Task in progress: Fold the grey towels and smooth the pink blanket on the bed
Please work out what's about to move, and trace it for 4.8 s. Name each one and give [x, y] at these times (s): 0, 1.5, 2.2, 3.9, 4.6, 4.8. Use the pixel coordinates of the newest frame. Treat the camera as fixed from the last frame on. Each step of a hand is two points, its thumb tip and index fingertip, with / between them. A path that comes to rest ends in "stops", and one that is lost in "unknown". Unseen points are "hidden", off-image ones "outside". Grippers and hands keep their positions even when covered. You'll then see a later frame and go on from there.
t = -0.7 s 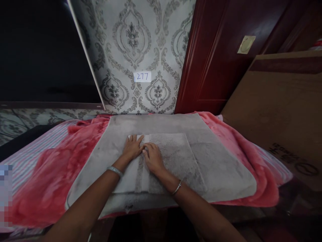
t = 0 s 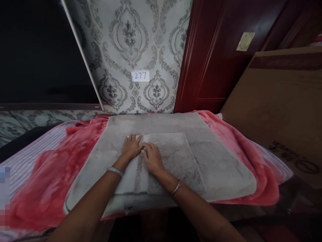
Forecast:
left hand: [143, 143]/[141, 136] [140, 176]/[139, 161] [139, 173]/[138, 158] [142, 142]/[140, 136] unknown

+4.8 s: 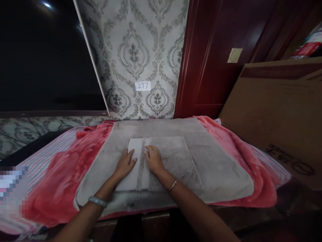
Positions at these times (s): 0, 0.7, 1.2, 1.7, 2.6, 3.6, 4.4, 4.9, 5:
folded grey towel with striped border: [159, 162] [159, 162] [157, 162] [160, 169] [162, 174] [178, 166] [165, 158] [158, 154] [158, 155]
left hand: [135, 159]/[133, 150] [132, 167]/[131, 163] [130, 163]/[132, 160] [133, 182]/[136, 174] [141, 193]/[143, 192] [142, 165]/[151, 162] unknown
right hand: [146, 152]/[143, 148] [145, 154]/[142, 153] [143, 198]/[139, 203] [166, 181]/[155, 178] [167, 187]/[162, 181] [204, 169]/[200, 162] unknown

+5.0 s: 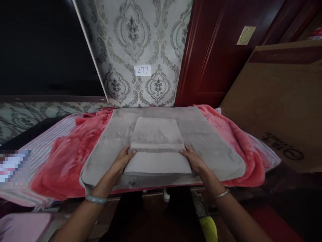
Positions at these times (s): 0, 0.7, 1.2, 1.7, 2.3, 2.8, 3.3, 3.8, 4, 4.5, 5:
left hand: [138, 151]/[136, 146] [129, 170]/[135, 157] [127, 170]/[133, 154] [125, 173]/[133, 154] [125, 171]/[131, 154] [124, 168]/[129, 153] [123, 166]/[129, 153] [124, 168]/[128, 154] [125, 168]/[127, 165] stops
right hand: [179, 151]/[177, 144] [184, 172]/[183, 154] [185, 174]/[181, 154] [186, 174]/[180, 155] [187, 173]/[185, 153] [186, 172]/[185, 152] [187, 173]/[184, 152] [187, 172]/[184, 151] [188, 173]/[184, 154] stops

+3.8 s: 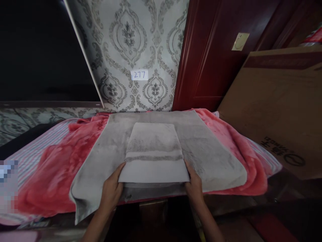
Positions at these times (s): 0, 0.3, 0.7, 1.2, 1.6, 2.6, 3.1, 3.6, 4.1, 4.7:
left hand: [119, 180]/[124, 164] [120, 180]/[123, 176] [120, 180]/[124, 177] [119, 182]/[123, 178] [120, 179]/[123, 179] [119, 181]/[123, 179] [118, 179]/[124, 175] [118, 177]/[124, 173] [118, 179]/[124, 174] [127, 164]/[122, 175]
right hand: [188, 182]/[184, 160] [188, 183]/[184, 162] [188, 182]/[183, 162] [189, 184]/[184, 164] [189, 184]/[182, 166] [189, 185]/[183, 166] [189, 184]/[183, 165] [190, 184]/[183, 165] [189, 184]/[183, 165] [187, 169]/[182, 170]

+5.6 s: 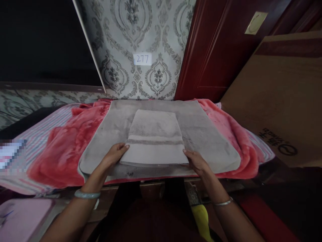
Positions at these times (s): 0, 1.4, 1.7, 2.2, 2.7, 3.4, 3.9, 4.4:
left hand: [131, 146]/[127, 151] [155, 150]/[155, 138] [152, 149]/[151, 137] [146, 140]/[145, 130] [151, 139]/[150, 130] [153, 127]/[152, 119] [150, 125]/[148, 119] [152, 119]/[150, 115]

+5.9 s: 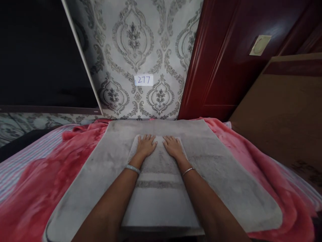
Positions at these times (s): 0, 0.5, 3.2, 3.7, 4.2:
folded grey towel with striped border: [159, 172] [159, 172] [189, 136] [162, 186] [154, 180]
left hand: [156, 142]/[154, 136] [147, 144]/[144, 138] [156, 189]/[155, 178] [134, 151]/[130, 150] unknown
right hand: [164, 142]/[163, 137] [164, 142]/[163, 137] [211, 83]/[217, 80] [205, 175]/[202, 166] [192, 191]/[190, 173]

